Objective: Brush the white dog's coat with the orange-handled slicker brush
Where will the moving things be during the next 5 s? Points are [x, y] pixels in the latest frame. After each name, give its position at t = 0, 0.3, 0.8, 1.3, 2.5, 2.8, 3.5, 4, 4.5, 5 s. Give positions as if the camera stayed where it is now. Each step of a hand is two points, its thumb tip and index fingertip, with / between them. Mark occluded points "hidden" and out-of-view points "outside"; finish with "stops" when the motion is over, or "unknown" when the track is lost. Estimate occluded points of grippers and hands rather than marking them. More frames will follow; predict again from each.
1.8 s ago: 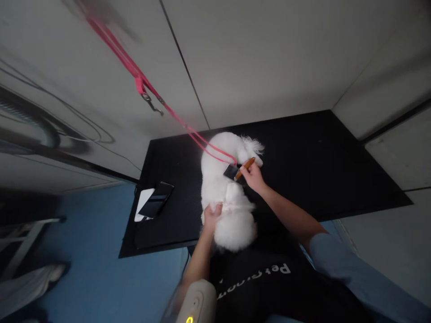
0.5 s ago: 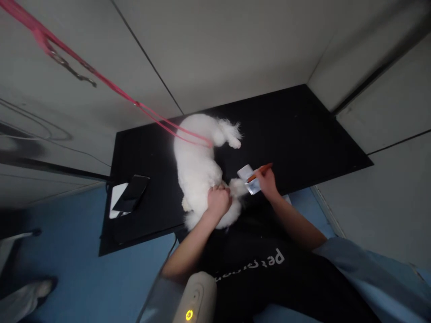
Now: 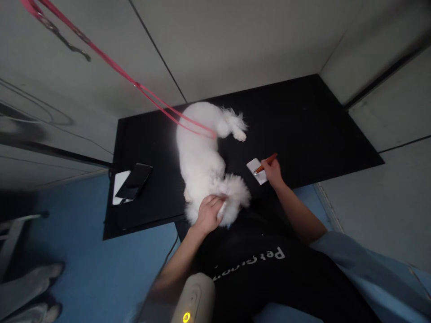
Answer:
orange-handled slicker brush: [260, 169] [254, 172] [232, 181] [228, 189] [239, 181] [243, 173] [234, 190] [242, 179] [243, 177] [237, 174]
left hand: [221, 208]/[228, 203] [225, 200]/[223, 191] [219, 208]/[224, 201] [215, 209]/[220, 209] [213, 204]/[213, 209] [210, 204]/[212, 210] [211, 203]/[212, 208] [212, 203]/[214, 208] [212, 201]/[211, 195] [211, 200]/[212, 196]
right hand: [255, 163]/[258, 165] [249, 164]/[252, 166] [235, 167]/[238, 168] [232, 170]/[236, 170] [238, 172]/[242, 173] [240, 169]/[244, 171] [236, 172]/[240, 175] [241, 172]/[244, 175] [241, 171]/[244, 174] [236, 166]/[241, 168]

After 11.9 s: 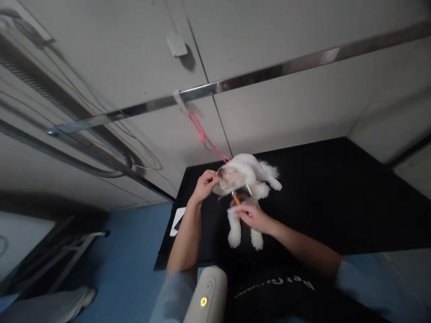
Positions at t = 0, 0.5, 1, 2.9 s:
orange-handled slicker brush: [238, 198] [247, 208] [256, 179] [246, 211]
fluffy white dog: [244, 184] [250, 187] hidden [251, 190]
left hand: [222, 180]/[215, 185] [232, 162]/[234, 166] unknown
right hand: [241, 222]/[235, 223] [241, 213]/[238, 213] [248, 207]/[244, 205] [243, 219]/[239, 216]

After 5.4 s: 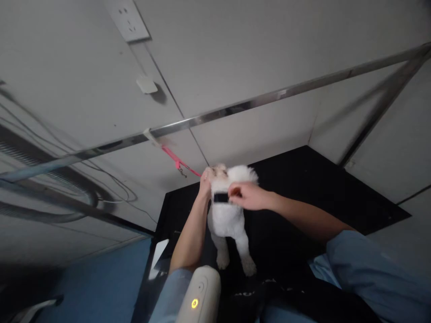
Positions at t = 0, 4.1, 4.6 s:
orange-handled slicker brush: [225, 196] [242, 195] [237, 207]
fluffy white dog: [228, 208] [230, 206] [235, 198]
left hand: [215, 169]/[215, 172] [242, 170]/[237, 174] [241, 163]/[235, 168]
right hand: [230, 192]/[230, 190] [232, 221]/[231, 222] [232, 219]/[233, 218]

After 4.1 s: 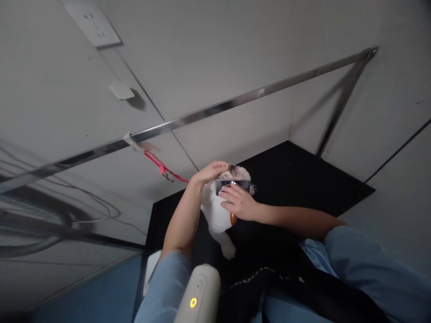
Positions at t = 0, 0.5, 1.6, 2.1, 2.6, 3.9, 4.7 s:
orange-handled slicker brush: [233, 193] [230, 205] [231, 186] [236, 217] [231, 171] [248, 199] [238, 203]
fluffy white dog: [222, 205] [226, 195] [227, 198] [231, 193] [230, 194] [230, 193] [238, 187]
left hand: [231, 169]/[226, 173] [229, 161]/[224, 168] [221, 160]/[217, 162] [218, 157]/[217, 160] [225, 163]/[220, 159] [227, 163]/[221, 159] [252, 159]/[243, 158]
right hand: [226, 219]/[225, 221] [226, 217]/[227, 216] [228, 210]/[231, 211] [232, 227]/[233, 227] [230, 171]/[234, 173] [264, 198]/[252, 207] [237, 216]/[229, 203]

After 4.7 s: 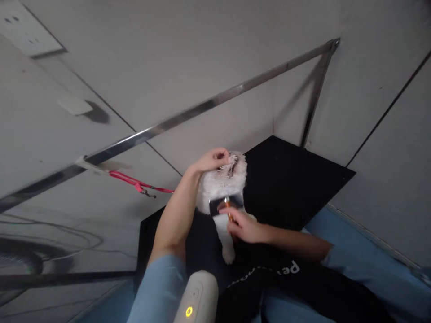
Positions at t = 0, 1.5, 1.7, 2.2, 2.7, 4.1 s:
orange-handled slicker brush: [228, 207] [231, 187] [232, 213] [230, 190] [231, 233] [226, 213]
fluffy white dog: [224, 193] [225, 199] [227, 200] [224, 198] [226, 197] [222, 203]
left hand: [234, 162]/[225, 161] [228, 166]/[219, 167] [229, 166]/[220, 167] [225, 163]/[217, 165] [224, 161]/[215, 163] [210, 167]/[207, 168]
right hand: [228, 222]/[218, 210] [233, 216]/[224, 195] [233, 222]/[222, 201] [232, 219]/[221, 200] [232, 233]/[221, 217] [233, 222]/[217, 215]

